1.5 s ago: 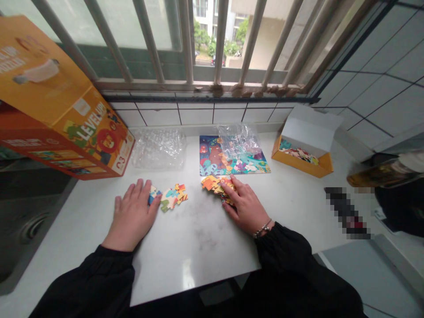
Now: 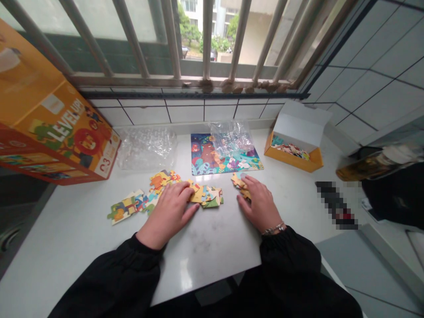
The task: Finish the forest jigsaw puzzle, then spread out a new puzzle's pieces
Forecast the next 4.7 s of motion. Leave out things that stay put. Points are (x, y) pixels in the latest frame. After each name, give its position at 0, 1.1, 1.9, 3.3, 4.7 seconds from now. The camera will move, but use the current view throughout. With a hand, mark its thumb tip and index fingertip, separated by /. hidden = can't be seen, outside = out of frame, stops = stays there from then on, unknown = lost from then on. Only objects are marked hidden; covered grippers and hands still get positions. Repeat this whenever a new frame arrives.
left hand: (196, 206)/(195, 196) (194, 201)/(193, 195) (195, 201)/(194, 194) (195, 203)/(194, 194) (224, 203)/(225, 194)
right hand: (241, 195)/(242, 178) (271, 185)/(277, 175) (269, 176)/(269, 173) (273, 183)/(277, 174) (243, 195)/(241, 184)

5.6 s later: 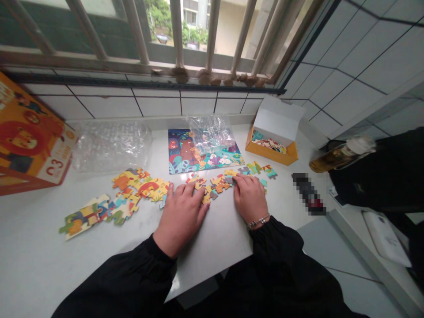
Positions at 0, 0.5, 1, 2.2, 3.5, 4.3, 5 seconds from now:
green corner puzzle piece: hidden hidden hidden hidden hidden (212, 222) (234, 219)
green and red puzzle piece: hidden hidden hidden hidden (211, 219) (255, 198) (255, 198)
grey and yellow puzzle piece: (216, 206) (218, 210) (223, 207) (231, 194) stops
left hand: (206, 204)/(204, 192) (214, 218)/(213, 209) (223, 209)/(221, 192) (193, 210)/(190, 202) (178, 259)/(205, 240) (209, 239)/(212, 226) (227, 236)/(238, 224)
right hand: (237, 185)/(231, 178) (222, 196)/(216, 184) (229, 189)/(227, 182) (247, 194)/(249, 185) (219, 233)/(215, 217) (228, 247)/(218, 232) (280, 217)/(284, 209)

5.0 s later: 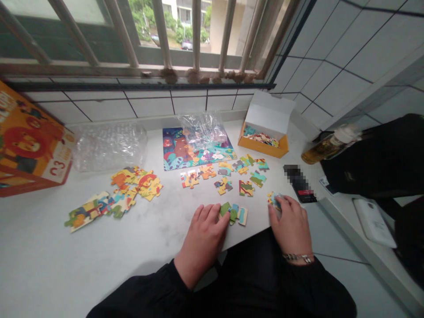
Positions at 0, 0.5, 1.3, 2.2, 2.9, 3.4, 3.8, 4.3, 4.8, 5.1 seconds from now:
green, blue and cream puzzle piece: (239, 215) (259, 206) (263, 209) stops
brown and yellow puzzle piece: (78, 220) (78, 220) (78, 220) (40, 226) (44, 216) (3, 221) stops
blue and cream puzzle piece: hidden hidden hidden (67, 249) (71, 238) (88, 219) (49, 212) stops
blue, red and cream puzzle piece: hidden hidden hidden hidden hidden hidden (84, 239) (88, 234) (79, 224) (79, 224)
cream, green and teal puzzle piece: hidden hidden hidden (81, 275) (81, 275) (81, 275) (81, 275) (79, 272) (58, 255) (30, 256)
light blue and yellow puzzle piece: hidden hidden hidden hidden hidden hidden hidden hidden (85, 256) (85, 265)
left hand: (220, 226)/(229, 215) (226, 220)/(231, 209) (125, 221)/(123, 201) (58, 252)/(68, 228) (60, 240)/(66, 223) (76, 243)/(96, 222) (72, 250)/(82, 231) (76, 281)/(77, 266) (75, 262)/(72, 248) (91, 266)/(92, 250)
right hand: (269, 207)/(274, 199) (256, 219)/(254, 213) (135, 204)/(138, 182) (98, 268)/(97, 256) (91, 273)/(89, 248) (93, 269)/(100, 250) (98, 263)/(99, 238) (101, 258)/(108, 240) (105, 256)/(114, 238) (110, 246)/(115, 240)

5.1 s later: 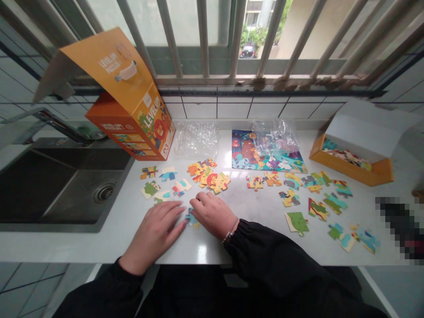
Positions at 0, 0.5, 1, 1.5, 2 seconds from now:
light blue and yellow puzzle piece: (192, 218) (175, 227) (160, 223) (143, 219) (143, 219)
lion face puzzle piece: (213, 179) (212, 182) (188, 211) (185, 217) (181, 224)
left hand: (183, 220)/(184, 209) (175, 234)/(181, 224) (160, 222)/(164, 211) (198, 220)/(197, 220) (199, 182)/(197, 171)
right hand: (192, 211)/(195, 208) (210, 193)/(208, 184) (191, 223)/(192, 215) (212, 192)/(213, 184) (217, 187)/(220, 183)

